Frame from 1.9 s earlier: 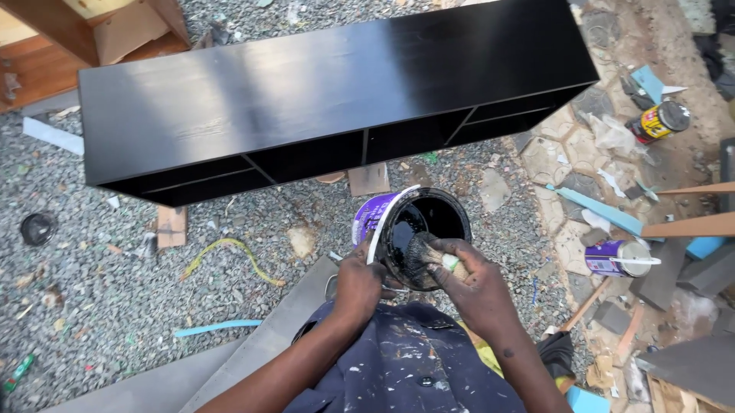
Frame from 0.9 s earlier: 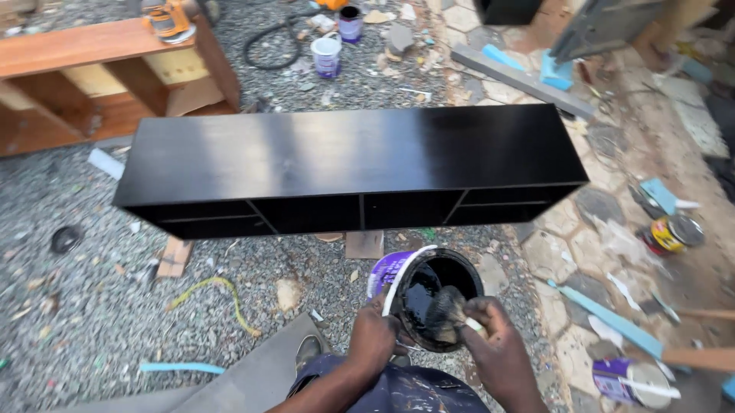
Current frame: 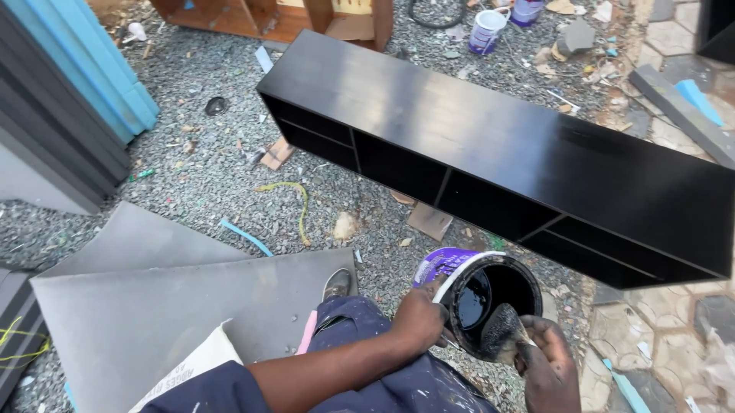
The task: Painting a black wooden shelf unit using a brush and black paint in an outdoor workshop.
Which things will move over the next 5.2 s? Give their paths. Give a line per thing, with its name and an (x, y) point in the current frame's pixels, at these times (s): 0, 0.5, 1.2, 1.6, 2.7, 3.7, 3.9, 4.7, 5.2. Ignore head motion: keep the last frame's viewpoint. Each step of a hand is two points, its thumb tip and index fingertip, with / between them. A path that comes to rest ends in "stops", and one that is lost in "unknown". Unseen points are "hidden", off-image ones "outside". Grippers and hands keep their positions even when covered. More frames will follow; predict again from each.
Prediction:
purple paint can with white handle: (479, 301) (488, 308) (502, 306) (513, 302) (499, 286) (507, 283) (509, 291) (521, 297) (523, 271)
paint-soaked sponge brush: (503, 332) (508, 339) (508, 329) (504, 310) (490, 303) (502, 330) (502, 312) (526, 355) (533, 316)
left hand: (436, 319)/(446, 291) (449, 319)/(454, 284) (450, 317)/(464, 300) (457, 297)/(477, 277) (449, 285)/(463, 273) (459, 280)/(471, 263) (466, 282)/(478, 267) (478, 296)/(486, 278) (488, 262)/(489, 247)
right hand: (529, 341)/(519, 320) (529, 347)/(523, 328) (512, 346)/(520, 319) (512, 324)/(507, 306) (487, 294)/(486, 289) (515, 320)/(505, 310) (508, 304)/(503, 303) (530, 341)/(522, 342) (536, 316)/(529, 313)

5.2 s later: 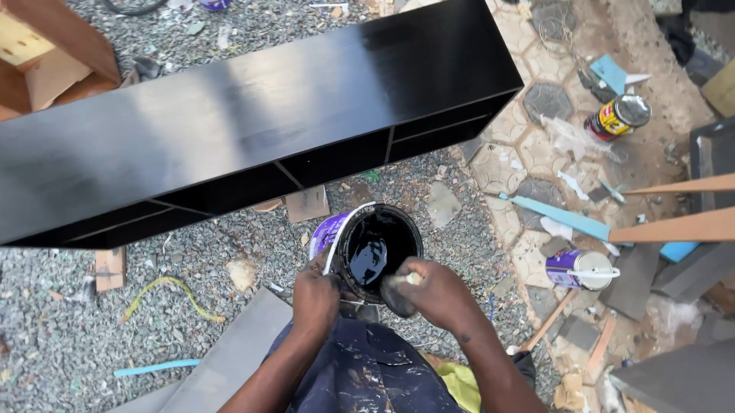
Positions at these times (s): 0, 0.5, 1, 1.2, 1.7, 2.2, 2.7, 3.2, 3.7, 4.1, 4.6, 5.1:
purple paint can with white handle: (370, 251) (356, 193) (360, 196) (361, 194) (359, 195) (364, 194) (365, 192) (362, 196) (357, 197) (353, 194) (355, 194) (360, 192)
paint-soaked sponge brush: (400, 291) (396, 224) (391, 171) (389, 168) (388, 163) (388, 148) (392, 134) (391, 144) (386, 165) (383, 163) (390, 147) (400, 142)
left hand: (334, 275)/(329, 251) (331, 206)/(335, 196) (335, 199)/(337, 189) (337, 195)/(340, 185) (334, 194)/(338, 185) (341, 192)/(352, 186) (341, 187)/(350, 182) (339, 194)/(342, 186) (335, 194)/(335, 186) (331, 193)/(339, 186) (334, 193)/(337, 188) (338, 190)/(338, 183)
right hand: (400, 294)/(398, 287) (401, 216)/(404, 220) (395, 175)/(394, 172) (393, 171)/(394, 167) (390, 166)/(389, 162) (393, 154)/(395, 149) (391, 139)/(396, 133) (388, 149)/(389, 148) (389, 168)/(382, 164) (386, 166)/(378, 160) (387, 150)/(389, 149) (409, 139)/(403, 140)

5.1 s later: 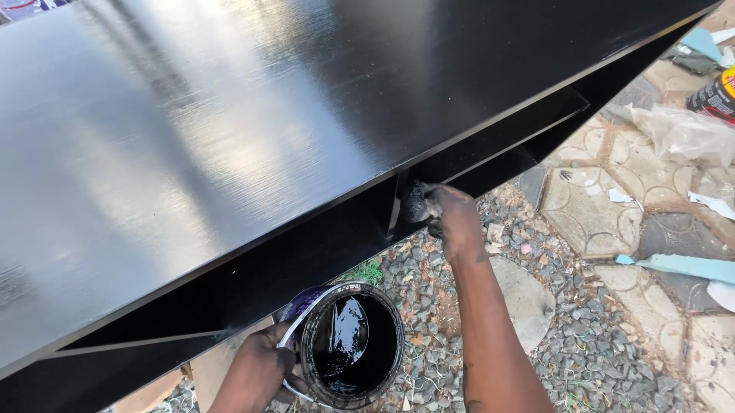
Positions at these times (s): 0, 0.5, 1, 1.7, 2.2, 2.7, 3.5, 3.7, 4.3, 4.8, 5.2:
purple paint can with white handle: (348, 343) (351, 346) (361, 345) (367, 343) (367, 344) (361, 341) (363, 344) (366, 344) (350, 338) stops
paint-soaked sponge brush: (418, 202) (468, 200) (426, 235) (487, 181) (410, 255) (409, 358) (366, 344) (368, 345) (372, 351) (377, 372) (360, 359)
left hand: (288, 361)/(288, 330) (288, 358)/(301, 322) (302, 354)/(308, 319) (305, 368)/(320, 324) (308, 358)/(334, 326) (309, 355)/(331, 325) (312, 357)/(332, 329) (313, 357)/(334, 329) (306, 347)/(326, 323) (296, 341)/(320, 332) (299, 336)/(325, 327)
right hand: (437, 191)/(425, 196) (472, 194)/(461, 196) (427, 247)/(432, 229) (485, 182)/(490, 182) (427, 254)/(418, 255) (414, 371)/(407, 344) (374, 348)/(377, 346) (375, 349)/(377, 346) (380, 341)/(376, 337) (378, 356)/(367, 348) (358, 354)/(357, 344)

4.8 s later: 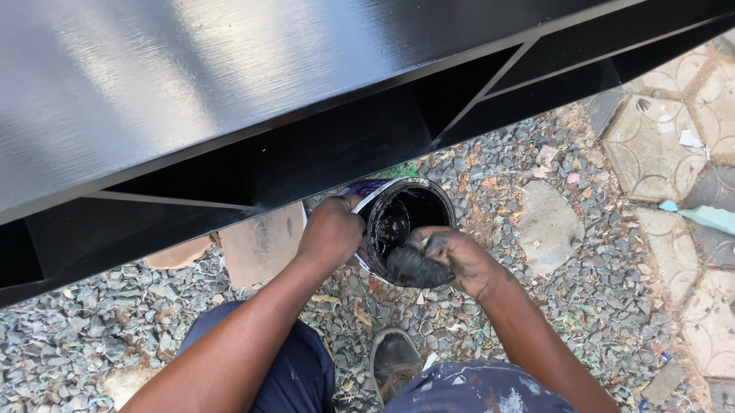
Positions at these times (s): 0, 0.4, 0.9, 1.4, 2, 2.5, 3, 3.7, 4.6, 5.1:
purple paint can with white handle: (401, 227) (401, 228) (407, 222) (404, 215) (403, 220) (444, 223) (488, 228) (460, 212) (523, 186) (563, 166)
paint-soaked sponge brush: (418, 264) (403, 250) (412, 243) (419, 246) (420, 242) (484, 271) (535, 252) (503, 129) (564, 74) (701, 42)
left hand: (351, 221)/(372, 218) (354, 217)/(376, 213) (359, 212)/(381, 205) (353, 214)/(374, 202) (355, 219)/(375, 209) (401, 218)/(419, 207) (425, 223)/(435, 207) (408, 202)/(413, 177) (480, 174)/(474, 161) (521, 174)/(507, 147)
right hand: (422, 250)/(410, 241) (403, 245)/(401, 236) (414, 244)/(411, 234) (425, 249)/(416, 238) (423, 250)/(420, 234) (491, 269)/(475, 243) (541, 261)/(533, 232) (500, 143)/(507, 136) (561, 91)/(573, 99) (705, 50)/(717, 37)

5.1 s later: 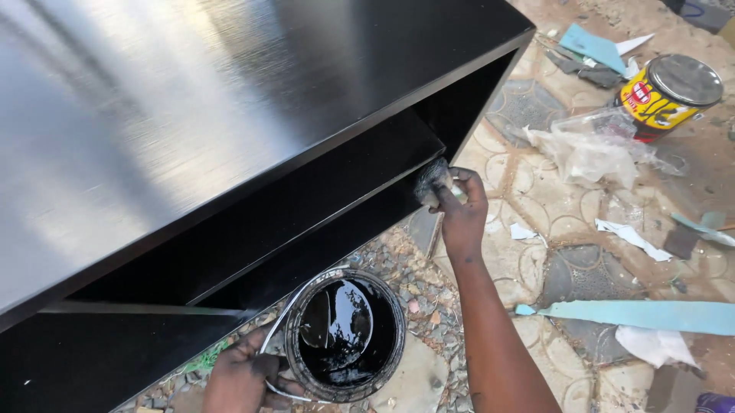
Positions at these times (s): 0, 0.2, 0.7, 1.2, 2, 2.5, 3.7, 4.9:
purple paint can with white handle: (343, 334) (362, 321) (308, 365) (298, 363) (246, 400) (246, 389) (265, 392) outside
paint-soaked sponge brush: (434, 182) (442, 171) (279, 278) (398, 177) (290, 278) (271, 272) (313, 253) outside
left hand: (276, 369)/(276, 326) (296, 354)/(295, 317) (254, 392)/(268, 360) (223, 406)/(239, 372) outside/(185, 401) outside/(170, 397) outside/(207, 394) outside
right hand: (442, 188)/(444, 177) (451, 171)/(452, 168) (307, 263)/(309, 245) (379, 186)/(376, 188) (312, 283)/(310, 285) (287, 290)/(274, 277) (324, 247)/(315, 245) outside/(250, 405)

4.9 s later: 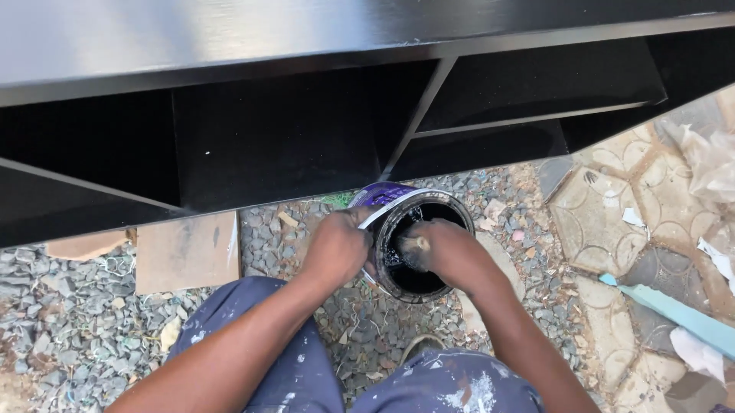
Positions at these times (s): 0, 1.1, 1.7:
paint-soaked sponge brush: (413, 247) (413, 256) (405, 280)
left hand: (362, 245)/(383, 230) (364, 242)/(383, 231) (351, 242)/(367, 217)
right hand: (422, 259)/(412, 244) (420, 246)/(412, 243) (412, 268)/(410, 271)

